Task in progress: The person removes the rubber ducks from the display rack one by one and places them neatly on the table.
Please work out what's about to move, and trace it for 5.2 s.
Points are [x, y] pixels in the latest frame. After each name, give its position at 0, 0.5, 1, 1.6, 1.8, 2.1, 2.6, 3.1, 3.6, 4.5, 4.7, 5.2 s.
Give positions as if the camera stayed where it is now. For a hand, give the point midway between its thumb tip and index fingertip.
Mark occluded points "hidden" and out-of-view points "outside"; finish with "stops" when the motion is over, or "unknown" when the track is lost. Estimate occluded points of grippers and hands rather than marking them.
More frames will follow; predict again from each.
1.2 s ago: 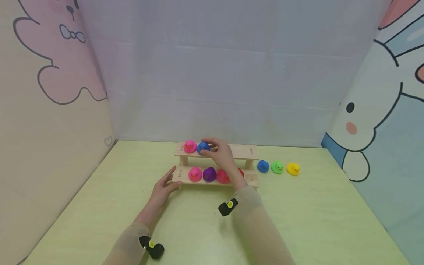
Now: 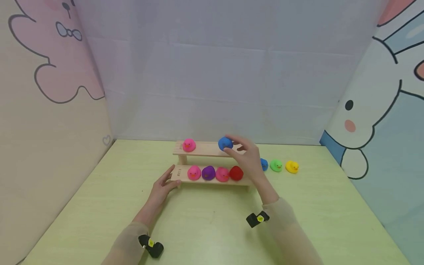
blue rubber duck: [225, 144] [249, 151] [263, 164] [267, 174] [267, 175] [267, 177] [266, 180] stops
right hand: [224, 142] [249, 150] [263, 163] [266, 172] [266, 174] [266, 175] [267, 178] [266, 180] [266, 181] [267, 180] [269, 179] [271, 175]

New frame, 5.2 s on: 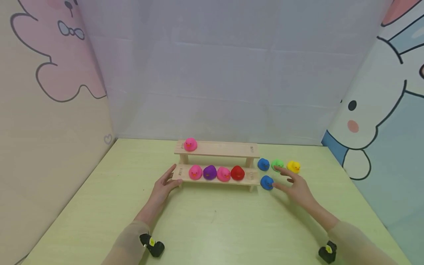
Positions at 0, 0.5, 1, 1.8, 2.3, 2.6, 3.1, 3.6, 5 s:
pink rubber duck: [191, 144] [191, 144] [191, 144] [191, 144] [191, 144] [191, 144] [191, 144] [190, 144] [202, 141]
right hand: [273, 175] [269, 163] [251, 153] [209, 142] [193, 136] [190, 137] [186, 141] [186, 142] [199, 138]

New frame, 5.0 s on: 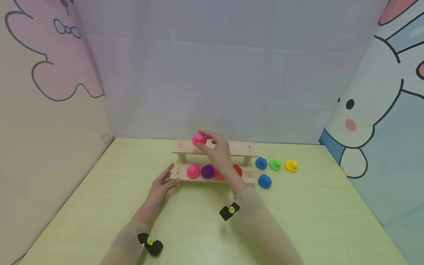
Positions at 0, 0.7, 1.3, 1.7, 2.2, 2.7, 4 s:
pink rubber duck: [199, 140] [214, 148] [242, 157] [258, 163] [279, 173] [282, 177] [282, 182]
right hand: [196, 137] [212, 147] [241, 157] [259, 162] [279, 171] [283, 176] [282, 180]

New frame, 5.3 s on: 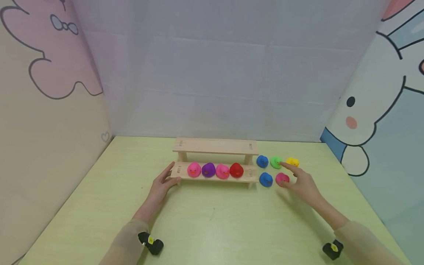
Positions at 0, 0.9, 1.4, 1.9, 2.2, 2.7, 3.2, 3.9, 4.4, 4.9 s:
red rubber duck: [237, 170] [237, 170] [237, 170] [236, 170] [237, 169] [240, 166] [248, 164] [269, 163] [285, 164] [299, 167]
right hand: [279, 173] [248, 170] [237, 170] [235, 169] [235, 169] [237, 166] [245, 164] [269, 162] [285, 162] [299, 164]

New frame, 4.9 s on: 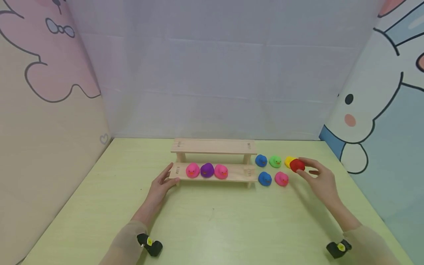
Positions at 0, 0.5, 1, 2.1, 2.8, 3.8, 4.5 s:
red rubber duck: [297, 166] [302, 172] [300, 177] stops
right hand: [297, 163] [303, 170] [301, 176] [299, 179] [299, 177] [290, 168] [270, 167]

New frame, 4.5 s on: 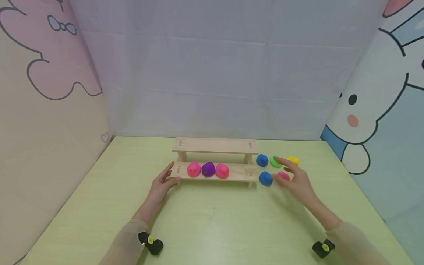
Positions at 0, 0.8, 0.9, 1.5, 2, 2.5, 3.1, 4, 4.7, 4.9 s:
pink rubber duck: [223, 171] [223, 171] [223, 171] [223, 171] [222, 171] [222, 171] [222, 171] [232, 172] [249, 178] [254, 180]
right hand: [272, 167] [247, 162] [243, 163] [225, 166] [221, 170] [220, 170] [221, 170] [229, 171] [247, 177] [253, 180]

